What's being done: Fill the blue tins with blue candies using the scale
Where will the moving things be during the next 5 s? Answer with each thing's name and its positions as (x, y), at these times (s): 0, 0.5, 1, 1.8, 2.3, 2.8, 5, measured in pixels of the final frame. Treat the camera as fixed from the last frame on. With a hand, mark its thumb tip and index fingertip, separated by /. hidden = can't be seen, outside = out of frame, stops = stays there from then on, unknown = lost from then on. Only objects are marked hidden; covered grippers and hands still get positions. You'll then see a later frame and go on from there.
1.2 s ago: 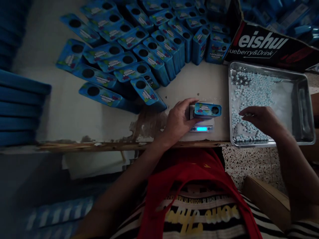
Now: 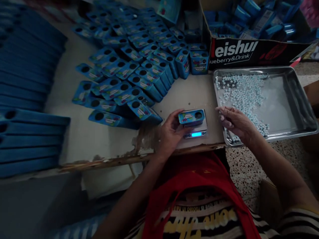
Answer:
blue candy tin: (191, 118) (189, 118) (189, 118) (197, 108) (192, 109) (187, 108) (18, 105)
handful of pale blue candies: (221, 116) (210, 109) (204, 111) hidden hidden hidden hidden
left hand: (193, 126)/(183, 112) (150, 139)/(144, 131) (152, 130)/(140, 119) (195, 119)/(207, 114) (191, 121)/(204, 116) (189, 113)/(180, 104) (140, 132)/(133, 123)
right hand: (217, 107)/(217, 110) (207, 106)/(211, 107) (196, 106)/(204, 108) (214, 106)/(210, 112) (205, 116)/(204, 114) (234, 108)/(230, 102) (239, 113)/(244, 113)

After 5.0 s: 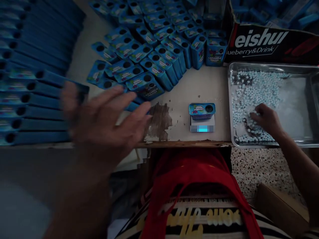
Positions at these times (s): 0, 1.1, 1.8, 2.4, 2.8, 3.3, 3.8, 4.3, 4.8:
blue candy tin: (202, 111) (99, 58) (53, 66) (41, 65) (52, 67) stops
blue candy tin: (118, 101) (118, 101) (105, 101) (130, 125) (201, 113) (203, 110) stops
handful of pale blue candies: hidden hidden hidden hidden hidden (263, 108) (233, 99) (225, 93) hidden
left hand: (149, 119)/(142, 109) (124, 78)/(83, 37) (53, 59)/(56, 53) (56, 78)/(59, 64) (92, 107)/(100, 93) (129, 123)/(124, 103) (165, 121)/(166, 106) (187, 124)/(181, 106) (184, 122)/(179, 104)
right hand: (250, 113)/(255, 114) (244, 100)/(241, 110) (121, 95)/(125, 103) (144, 112)/(150, 117) (211, 114)/(214, 115) (260, 100)/(266, 100) (225, 103)/(226, 100) (218, 93)/(220, 95) (213, 106)/(204, 107)

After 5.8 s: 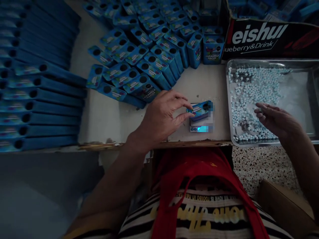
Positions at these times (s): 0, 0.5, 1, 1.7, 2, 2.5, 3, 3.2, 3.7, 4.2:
left hand: (191, 111)/(191, 109) (202, 104)/(203, 98) (155, 107)/(154, 102) (163, 113)/(160, 103) (163, 119)/(160, 109) (165, 120)/(166, 111) (171, 118)/(171, 108) (173, 116)/(171, 106) (196, 122)/(194, 97) (206, 117)/(203, 99)
right hand: (257, 107)/(258, 105) (225, 110)/(224, 106) unknown

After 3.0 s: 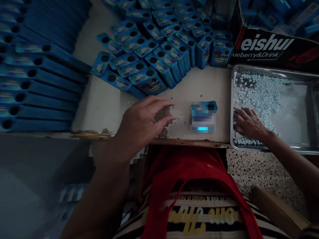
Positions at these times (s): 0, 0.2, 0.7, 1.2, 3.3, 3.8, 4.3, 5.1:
blue candy tin: (204, 108) (204, 108) (203, 110) (206, 110) (48, 45) (48, 45) hidden hidden
blue candy tin: (147, 80) (147, 80) (147, 80) (147, 80) (206, 110) (206, 109) (206, 109) (221, 110)
blue candy tin: (118, 82) (118, 82) (118, 82) (118, 82) hidden (148, 114) (144, 112) (144, 112)
blue candy tin: (101, 64) (101, 64) (101, 64) (101, 64) hidden (142, 87) (140, 84) (140, 84)
blue candy tin: (124, 60) (124, 60) (124, 60) (124, 60) hidden (155, 89) (153, 86) (153, 86)
blue candy tin: (132, 68) (132, 68) (132, 68) (132, 68) hidden (167, 96) (165, 94) (165, 94)
left hand: (173, 114)/(174, 105) (175, 113)/(175, 102) (197, 121)/(198, 96) (207, 117)/(206, 99) unknown
right hand: (232, 125)/(230, 118) (237, 120)/(239, 122) (254, 107)/(253, 107) (215, 107)/(209, 102) (219, 109)/(218, 109) (253, 117)/(254, 118) (237, 104)/(239, 109) (245, 109)/(245, 107)

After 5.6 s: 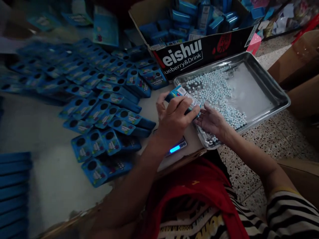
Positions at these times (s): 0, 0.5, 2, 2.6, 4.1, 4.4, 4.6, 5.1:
blue candy tin: (182, 100) (182, 108) (118, 152) (143, 140) hidden hidden hidden hidden
blue candy tin: (134, 119) (134, 119) (134, 119) (134, 119) (160, 134) stops
left hand: (193, 111)/(199, 109) (184, 111)/(179, 103) (99, 164)/(57, 152) (154, 143)/(137, 127) unknown
right hand: (202, 105)/(197, 107) (200, 106)/(200, 106) (153, 118)/(158, 118) (148, 134)/(151, 133) (173, 133)/(177, 134) (210, 111)/(213, 106) (222, 123)/(218, 106) (217, 115)/(219, 114)

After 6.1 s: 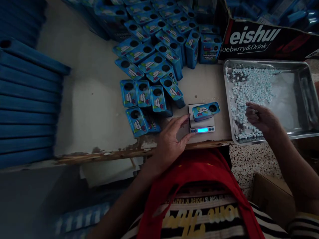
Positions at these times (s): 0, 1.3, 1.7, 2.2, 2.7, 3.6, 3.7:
left hand: (192, 132)/(190, 115) (186, 130)/(185, 117) (194, 112)/(193, 109) (206, 108)/(203, 106) (181, 106)/(179, 100) (192, 111)/(191, 101) (192, 110)/(191, 101)
right hand: (246, 105)/(249, 107) (237, 87)/(242, 94) (249, 106)/(251, 104) (244, 107)/(242, 105) (208, 99)/(213, 106) (229, 90)/(230, 93) (236, 92)/(237, 94)

